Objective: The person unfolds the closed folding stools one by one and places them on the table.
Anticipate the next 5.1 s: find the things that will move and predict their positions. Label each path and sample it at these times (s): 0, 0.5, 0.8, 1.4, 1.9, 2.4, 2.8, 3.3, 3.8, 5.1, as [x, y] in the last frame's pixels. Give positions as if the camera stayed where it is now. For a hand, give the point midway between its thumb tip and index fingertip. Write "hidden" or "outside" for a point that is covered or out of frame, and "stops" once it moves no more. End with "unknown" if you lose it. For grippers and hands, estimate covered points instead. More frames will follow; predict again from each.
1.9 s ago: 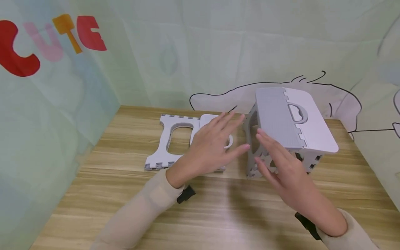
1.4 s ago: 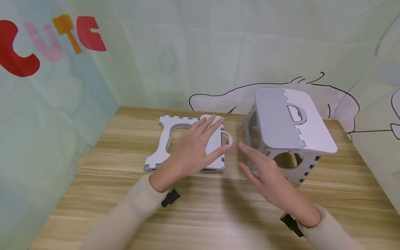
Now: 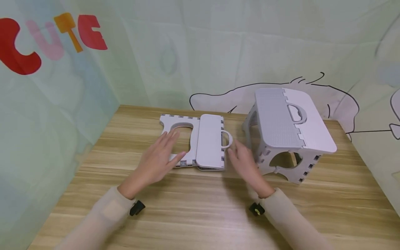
gray and white folding stool: [188, 142] [188, 142] [188, 142] [188, 142] [188, 141] [189, 141] [189, 141] [189, 140] [189, 137] [185, 129]
left hand: [176, 142] [166, 145] [166, 149] [163, 151] unknown
right hand: [224, 142] [222, 140] [222, 140] [219, 141] [220, 139] [217, 141] [221, 139] [222, 135] [222, 130] [211, 114]

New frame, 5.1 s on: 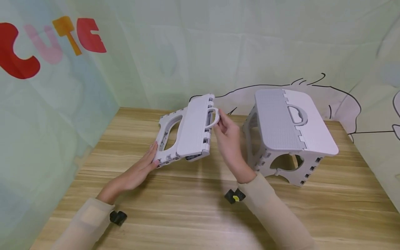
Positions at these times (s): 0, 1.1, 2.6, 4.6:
gray and white folding stool: [184, 132] [173, 125] [156, 122] [138, 121]
left hand: [151, 151] [146, 148] [138, 149] unknown
right hand: [210, 116] [190, 102] [156, 88] [121, 82]

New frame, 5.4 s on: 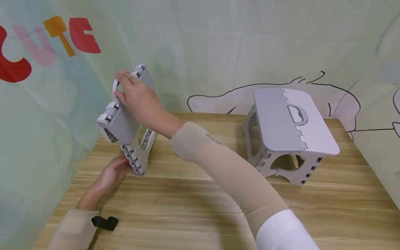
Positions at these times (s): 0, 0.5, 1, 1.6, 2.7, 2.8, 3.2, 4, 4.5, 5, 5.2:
right hand: [111, 84] [110, 84] [110, 84] [112, 83] [131, 144] [128, 148] [126, 151] [128, 152] [132, 153] [136, 152] [137, 153]

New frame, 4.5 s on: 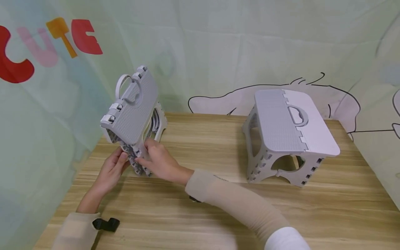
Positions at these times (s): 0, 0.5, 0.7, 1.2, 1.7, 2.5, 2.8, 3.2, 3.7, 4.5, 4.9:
gray and white folding stool: [136, 122] [137, 122] [138, 121] [141, 122] [144, 122] [148, 123] [149, 123] [150, 123] [151, 123] stops
right hand: [133, 153] [137, 153] [138, 153] [143, 154] [146, 154] [152, 154] [154, 154] [156, 155] [159, 156] [164, 156] [165, 156]

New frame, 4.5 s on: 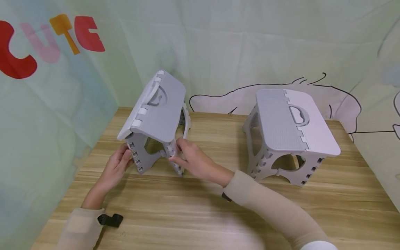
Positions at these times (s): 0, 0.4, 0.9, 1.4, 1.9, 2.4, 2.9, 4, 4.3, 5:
left hand: [129, 145] [129, 146] [130, 145] [130, 145] [129, 145] [128, 145] [113, 134] [131, 105] [141, 101] [142, 101]
right hand: [166, 154] [167, 153] [170, 155] [171, 155] [171, 153] [171, 153] [178, 146] [167, 104] [161, 101] [158, 101]

